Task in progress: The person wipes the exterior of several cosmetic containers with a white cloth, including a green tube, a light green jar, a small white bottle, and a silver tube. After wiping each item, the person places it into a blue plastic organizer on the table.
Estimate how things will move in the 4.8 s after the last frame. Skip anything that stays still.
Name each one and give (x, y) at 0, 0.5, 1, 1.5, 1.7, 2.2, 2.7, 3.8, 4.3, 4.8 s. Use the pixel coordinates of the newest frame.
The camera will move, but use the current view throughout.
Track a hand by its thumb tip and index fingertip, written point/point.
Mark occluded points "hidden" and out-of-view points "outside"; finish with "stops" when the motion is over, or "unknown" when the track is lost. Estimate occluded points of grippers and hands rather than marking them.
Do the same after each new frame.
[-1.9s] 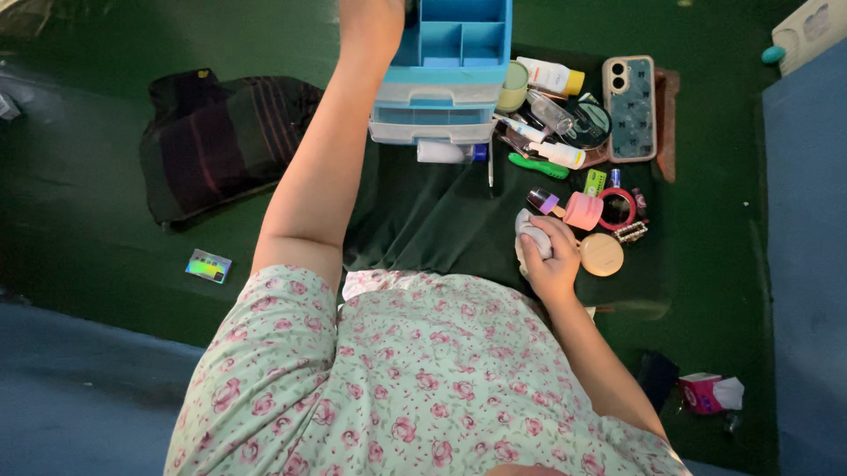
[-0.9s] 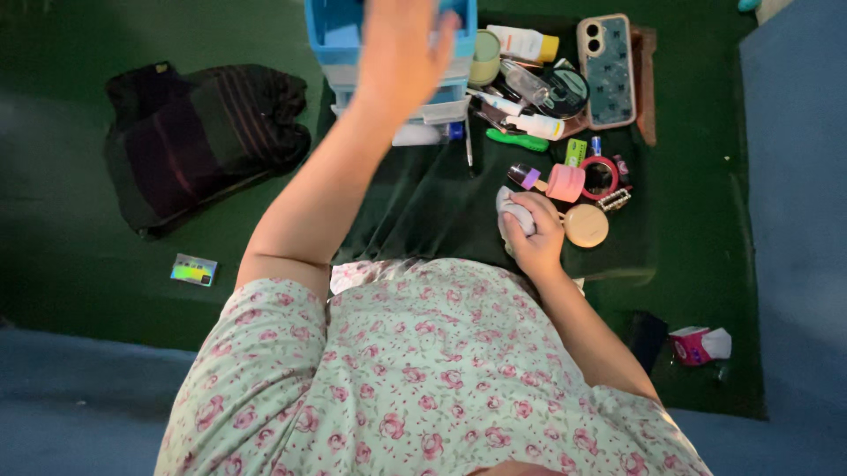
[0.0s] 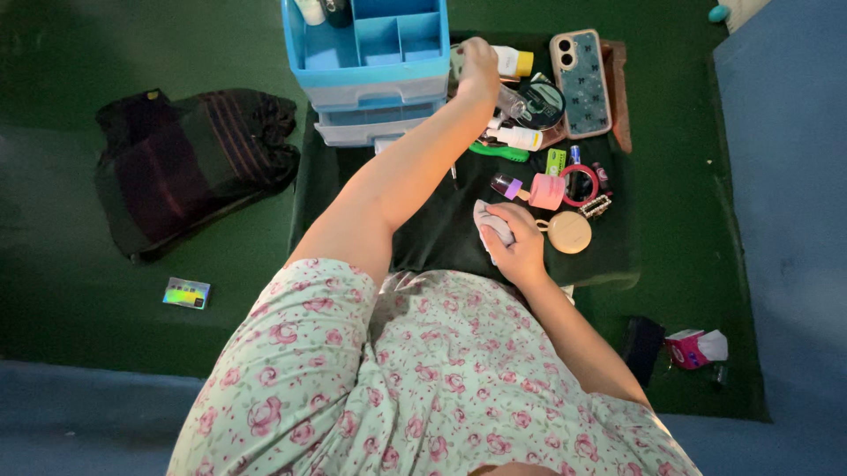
light green jar: (458, 63) (503, 141) (468, 184) (464, 195) (462, 190) (463, 173) (461, 166) (466, 194) stops
white cloth: (492, 227) (496, 228) (512, 214) (498, 196) (486, 205) (487, 213) (491, 200) (498, 207) stops
left hand: (483, 83)/(481, 56) (499, 166)/(501, 105) (472, 211)/(460, 159) (463, 213)/(468, 172) (466, 207)/(469, 171) (450, 177)/(467, 185) (469, 191)/(454, 143) (460, 213)/(467, 168) stops
right hand: (485, 228)/(491, 210) (488, 227)/(495, 210) (506, 214)/(517, 197) (493, 190)/(492, 176) (484, 205)/(488, 194) (485, 201)/(486, 188) (486, 201)/(494, 187) (490, 201)/(495, 189) stops

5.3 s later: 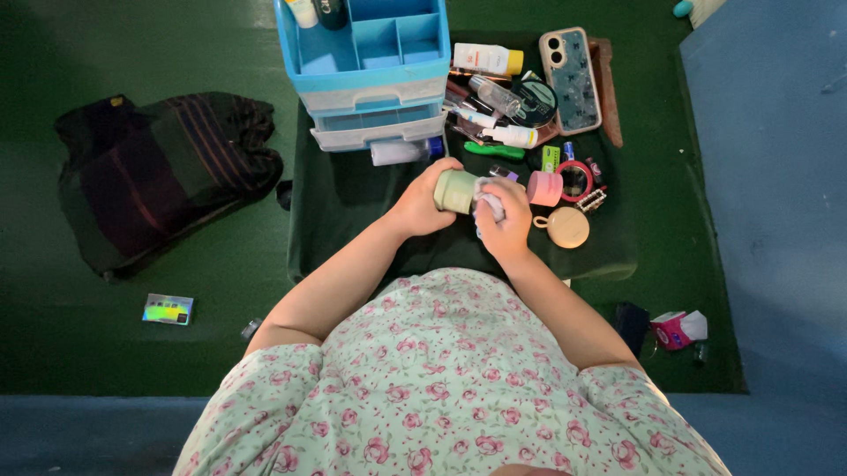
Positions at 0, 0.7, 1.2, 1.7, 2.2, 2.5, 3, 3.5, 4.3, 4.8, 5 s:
light green jar: (455, 192) (457, 191) (455, 192) (453, 190) (451, 179) (453, 183) (448, 182) (446, 178) (448, 177) (448, 176) (455, 188)

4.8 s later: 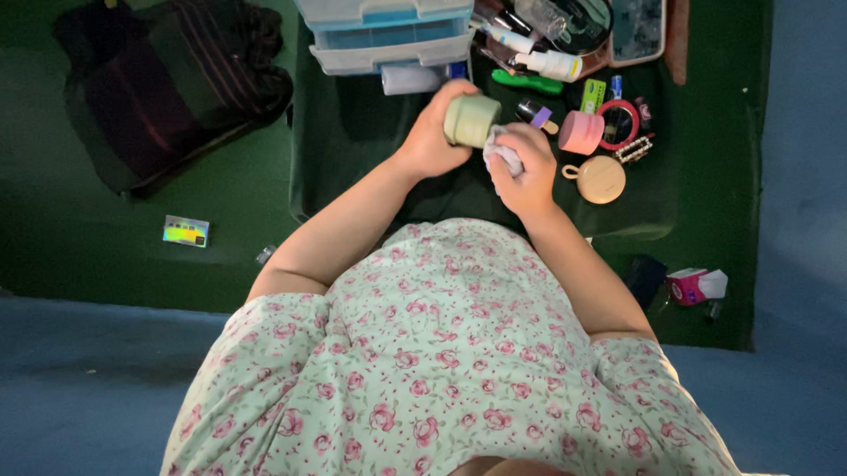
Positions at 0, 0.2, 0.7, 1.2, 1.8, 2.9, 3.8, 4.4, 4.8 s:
light green jar: (471, 120) (479, 135) (478, 125) (484, 125) (485, 117) (490, 116) (450, 106) outside outside
left hand: (470, 144)/(475, 92) (469, 152)/(482, 103) (468, 145)/(481, 94) (458, 144)/(492, 85) (464, 139)/(483, 95) (484, 146)/(480, 89) (453, 130)/(438, 81) outside outside
right hand: (494, 153)/(501, 139) (506, 146)/(513, 131) (502, 149)/(511, 134) (504, 146)/(510, 125) (505, 146)/(510, 126) (514, 145)/(523, 126) (500, 150)/(506, 130) stops

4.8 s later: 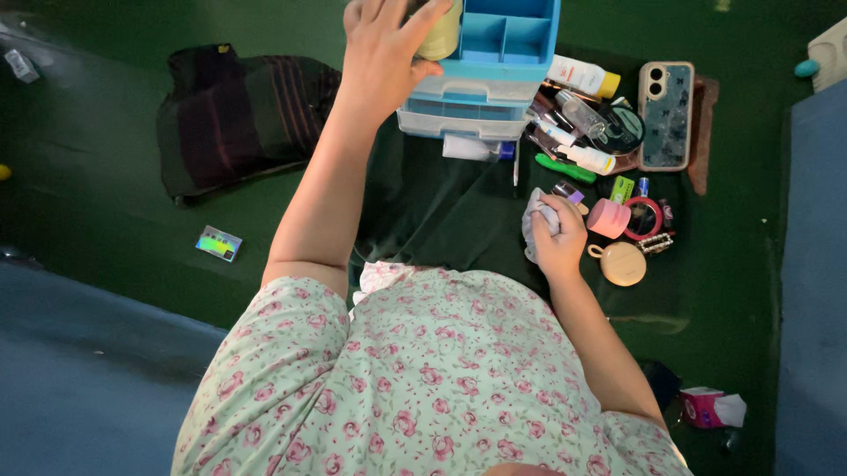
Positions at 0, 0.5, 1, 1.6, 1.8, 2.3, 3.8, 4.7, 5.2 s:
light green jar: (439, 29) (440, 23) (444, 16) (466, 31) stops
small white dropper bottle: (589, 159) (589, 159) (589, 159) (589, 159) (589, 159) (590, 160) (514, 199) (509, 205) (506, 207)
left hand: (435, 69)/(445, 2) (434, 36)/(444, 5) (437, 38)/(445, 13) (507, 112)/(521, 95) (554, 169)/(568, 157) (565, 154)/(573, 144) (526, 178)/(529, 194) stops

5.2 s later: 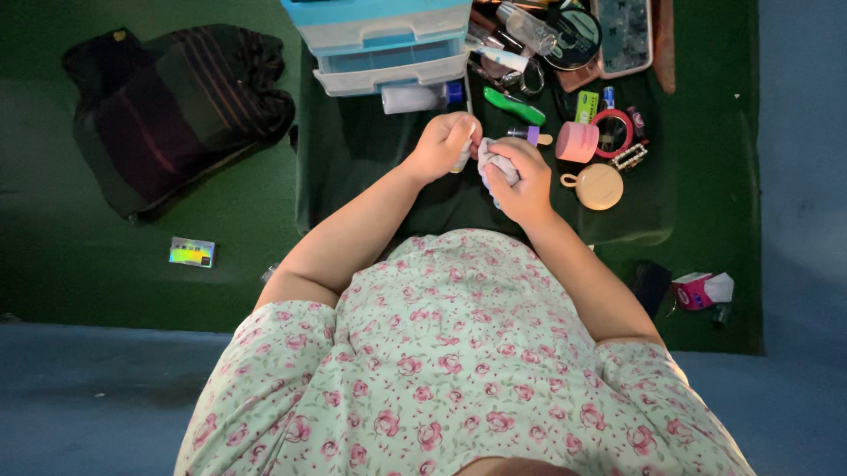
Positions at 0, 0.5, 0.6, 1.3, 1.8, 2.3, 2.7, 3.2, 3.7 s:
white cloth: (496, 164) (497, 166) (499, 164) (510, 157) (506, 155) (499, 158) (495, 162) (515, 169) (516, 161)
small white dropper bottle: (463, 153) (463, 152) (464, 149) (481, 149) (476, 146) (472, 141) (467, 144) (476, 164) (482, 160)
left hand: (470, 120)/(475, 142) (469, 121)/(478, 140) (470, 124)/(481, 138) (485, 145)/(494, 113) (482, 136)/(489, 107) (475, 133)/(485, 109) (469, 135)/(482, 118) (462, 182)/(500, 146) (225, 135)/(208, 73)
right hand: (488, 165)/(494, 148) (489, 166)/(494, 149) (492, 164)/(497, 146) (502, 154)/(507, 133) (497, 155)/(502, 137) (492, 163)/(494, 145) (488, 168)/(488, 152) (509, 160)/(515, 144) (510, 157)/(516, 141)

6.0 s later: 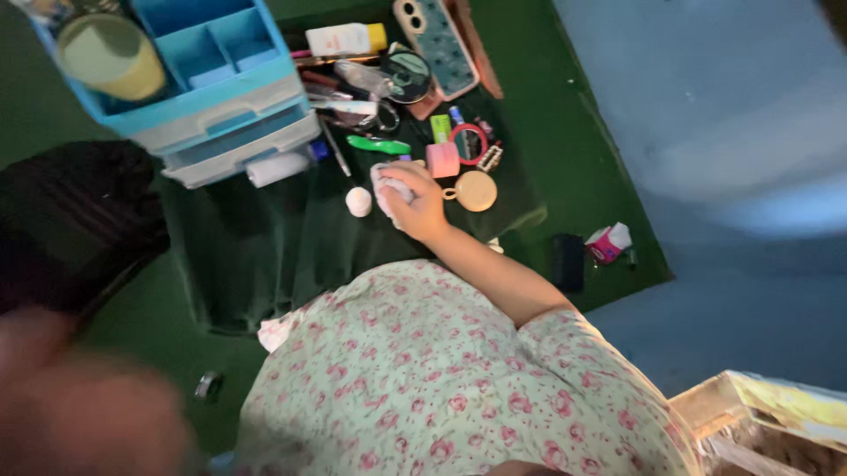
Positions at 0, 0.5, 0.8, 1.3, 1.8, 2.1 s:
white cloth: (390, 189) (384, 192) (379, 194) (362, 205) stops
small white dropper bottle: (359, 201) (348, 200) (350, 194) (346, 200) (335, 182) (332, 170)
left hand: (162, 338)/(119, 309) (348, 208)/(337, 176) (350, 201)/(344, 185) (330, 186)/(344, 183) (299, 173)/(321, 168) (300, 174)/(308, 163)
right hand: (384, 189)/(384, 173) (381, 190)/(381, 174) (375, 191)/(374, 174) (357, 211)/(349, 194) (358, 205)/(354, 186) (361, 204)/(358, 185)

